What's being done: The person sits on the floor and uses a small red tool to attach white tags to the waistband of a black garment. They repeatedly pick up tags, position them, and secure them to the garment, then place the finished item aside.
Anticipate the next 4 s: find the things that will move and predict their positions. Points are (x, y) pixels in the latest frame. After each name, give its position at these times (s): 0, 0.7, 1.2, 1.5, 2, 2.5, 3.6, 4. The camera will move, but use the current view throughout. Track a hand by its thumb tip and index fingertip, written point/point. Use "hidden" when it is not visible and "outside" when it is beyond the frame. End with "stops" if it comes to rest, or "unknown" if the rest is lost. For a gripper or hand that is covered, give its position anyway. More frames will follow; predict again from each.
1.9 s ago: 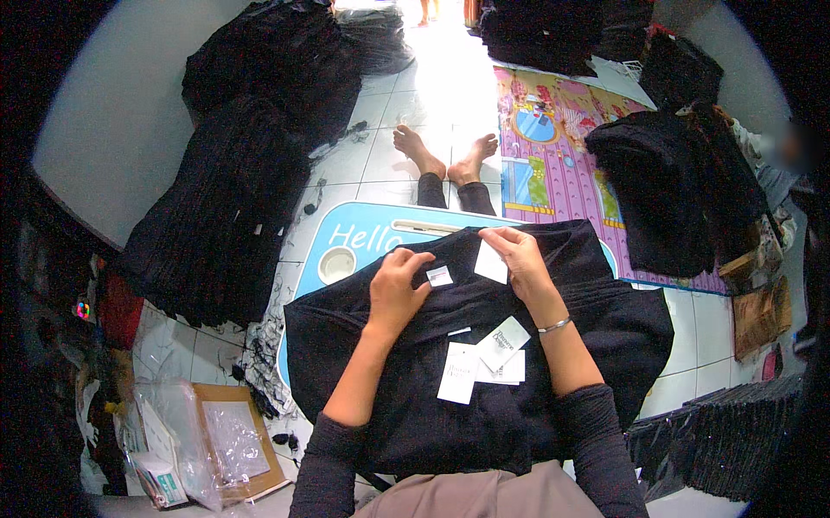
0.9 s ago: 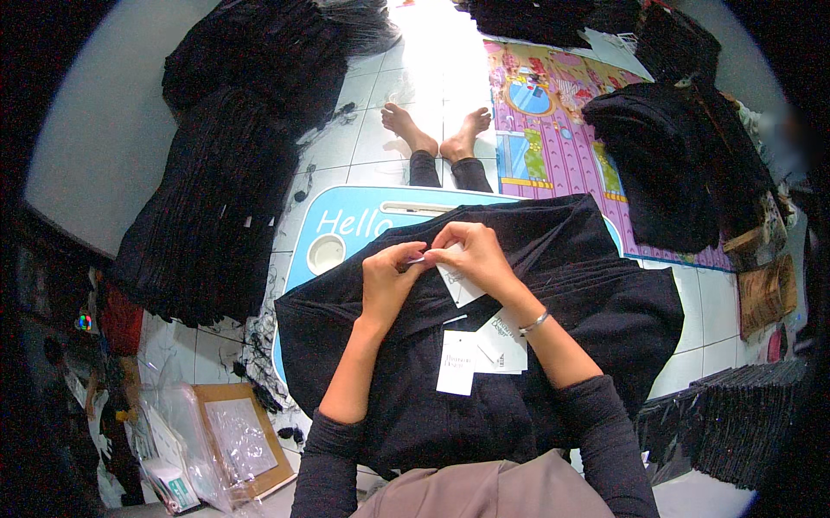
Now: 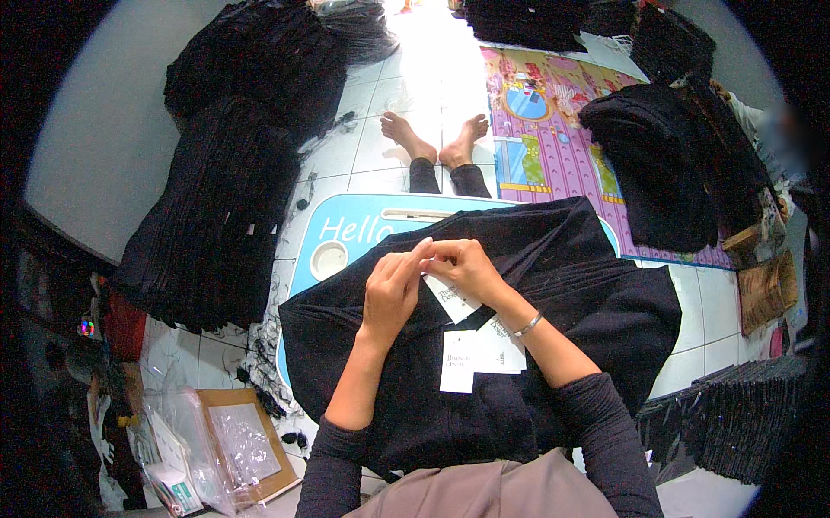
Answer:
white paper hang tag: (453, 298) (445, 293) (431, 288) (431, 285) (425, 355) stops
white paper hang tag: (499, 337) (499, 337) (499, 337) (499, 337) (501, 329) (492, 327) (427, 242) (443, 251)
left hand: (422, 265)/(428, 239) (435, 261)/(439, 260) (429, 258)/(434, 260) (426, 254)/(430, 252) (408, 287)/(391, 303) (471, 275)/(479, 278) (421, 241)/(422, 233) (442, 250)/(447, 240)
right hand: (423, 263)/(421, 259) (450, 229)/(447, 232) (434, 260)/(441, 255) (440, 256)/(450, 226) (474, 361)/(479, 312) (511, 314)/(523, 302) (529, 278)/(538, 266) (574, 249)/(580, 249)

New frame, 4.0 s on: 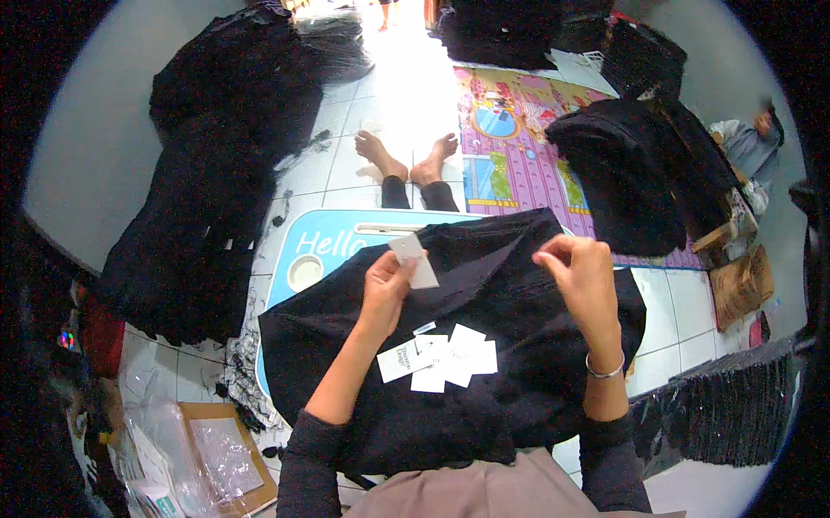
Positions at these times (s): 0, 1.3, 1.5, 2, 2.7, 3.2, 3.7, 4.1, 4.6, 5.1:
white paper hang tag: (414, 262) (429, 261) (444, 249) (464, 275) (466, 287) (468, 286) (445, 289) (453, 287) (434, 293) (428, 293)
left hand: (413, 261)/(417, 252) (423, 274)/(394, 223) (380, 270)/(376, 236) (404, 276)/(402, 269) (400, 275)/(399, 267) (401, 274)/(399, 267) (405, 279)/(398, 262) (399, 280)/(397, 266) (391, 282)/(389, 267) (401, 270)/(395, 253)
right hand: (537, 255)/(543, 255) (413, 246)/(423, 241) (449, 218)/(447, 221) (429, 247)/(435, 256) (425, 268)/(435, 272) (427, 267)/(438, 273) (408, 273)/(417, 268) (420, 270)/(425, 265) (397, 278)/(406, 265) (397, 268)/(403, 265)

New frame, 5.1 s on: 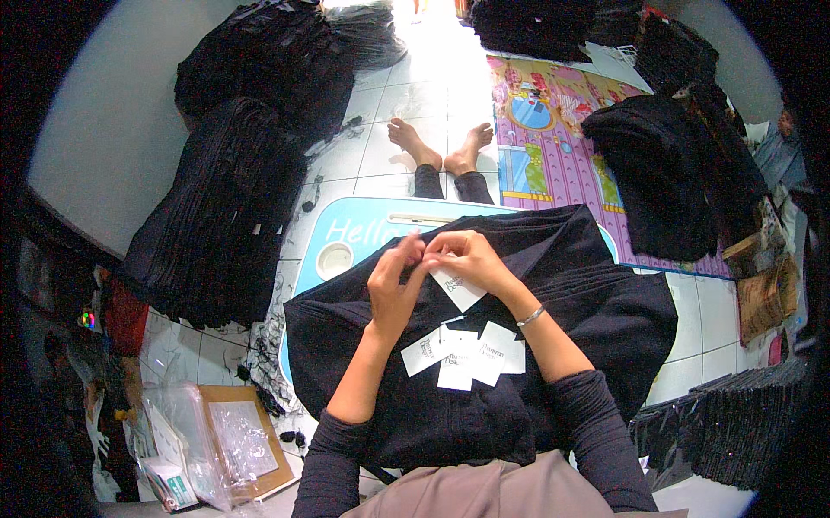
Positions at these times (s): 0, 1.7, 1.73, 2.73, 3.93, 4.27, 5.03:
white paper hang tag: (459, 286) (446, 285) (446, 284) (447, 357) stops
white paper hang tag: (490, 354) (490, 354) (490, 354) (488, 273) (456, 257) stops
left hand: (433, 261)/(427, 244) (436, 257)/(438, 258) (434, 255)/(436, 255) (472, 275)/(484, 269) (457, 255)/(466, 250) (458, 255)/(461, 245) (461, 263)/(442, 212)
right hand: (429, 259)/(435, 256) (441, 259)/(446, 239) (441, 258)/(447, 233) (510, 264)/(513, 254) (457, 241)/(457, 240) (504, 200)/(498, 198) (453, 228)/(463, 220)

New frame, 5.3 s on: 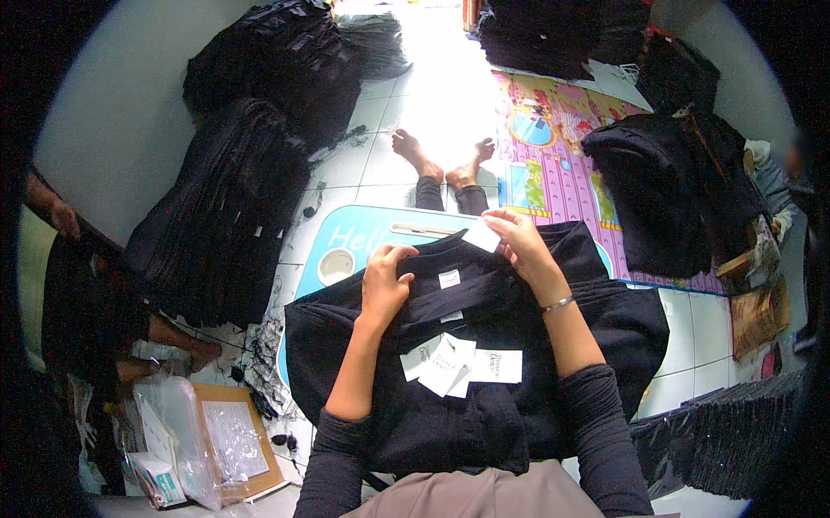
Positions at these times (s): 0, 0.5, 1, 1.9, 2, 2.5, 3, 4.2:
white paper hang tag: (484, 234) (495, 275) (495, 287) (462, 285) (465, 285) (465, 288) (462, 289) (454, 290)
left hand: (414, 272)/(415, 248) (440, 266)/(445, 257) (439, 272)/(440, 263) (437, 280)/(439, 263) (436, 281)/(437, 266) (426, 277)/(427, 269) (434, 261)/(432, 257) (438, 259)/(442, 263)
right hand: (484, 217)/(482, 216) (467, 253)/(471, 257) (466, 272)/(471, 273) (436, 270)/(444, 264) (437, 268)/(445, 261) (436, 273)/(434, 259) (434, 264)/(436, 264) (444, 261)/(447, 257)

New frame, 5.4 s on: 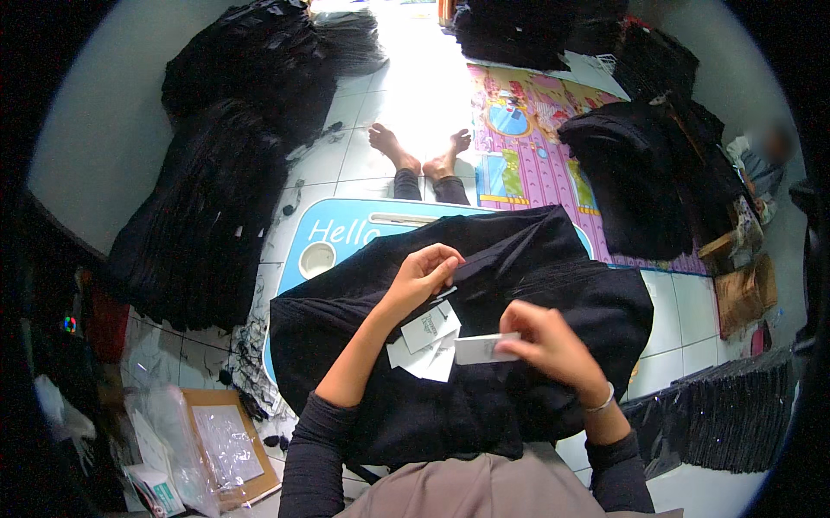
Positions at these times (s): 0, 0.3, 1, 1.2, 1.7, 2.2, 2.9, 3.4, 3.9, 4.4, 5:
white paper hang tag: (486, 348) (463, 268) (429, 244) (433, 248) (435, 249) (440, 250) (434, 249) (443, 246) (417, 240) (423, 245) (431, 249)
white paper hang tag: hidden hidden hidden hidden hidden hidden hidden (454, 236) (494, 342) stops
left hand: (456, 260)/(462, 265) (449, 260)/(458, 252) (435, 253)/(421, 217) (438, 256)/(430, 224) (439, 255)/(434, 230) (443, 256)/(444, 246) (436, 251)/(438, 245) (444, 255)/(444, 243) (422, 243)/(410, 225) (427, 247)/(420, 232) (430, 246)/(434, 233)
right hand: (500, 343)/(508, 328) (464, 243)/(474, 234) (437, 251)/(444, 222) (444, 246)/(448, 223) (442, 243)/(451, 233) (448, 233)/(452, 232) (448, 237)/(455, 225) (453, 227)/(453, 223) (524, 303)/(522, 298) (513, 317)/(519, 317) (477, 252)/(476, 256)

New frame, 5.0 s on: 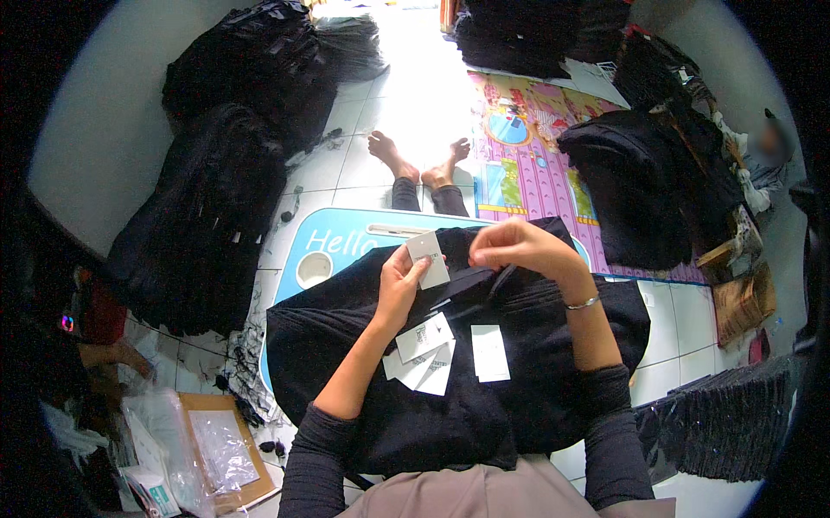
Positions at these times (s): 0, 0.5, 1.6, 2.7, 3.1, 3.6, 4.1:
white paper hang tag: (428, 260) (421, 265) (457, 248) (471, 276) (474, 283) (466, 280) (442, 287)
left hand: (428, 258)/(431, 244) (430, 259)/(428, 251) (404, 272)/(399, 246) (417, 270)/(419, 260) (418, 270)/(419, 260) (419, 267)/(420, 256) (410, 270)/(411, 257)
right hand: (474, 265)/(473, 269) (462, 245)/(466, 246) (440, 228)/(439, 233) (441, 256)/(449, 262) (440, 265)/(450, 269) (436, 264)/(443, 262) (413, 268)/(419, 259)

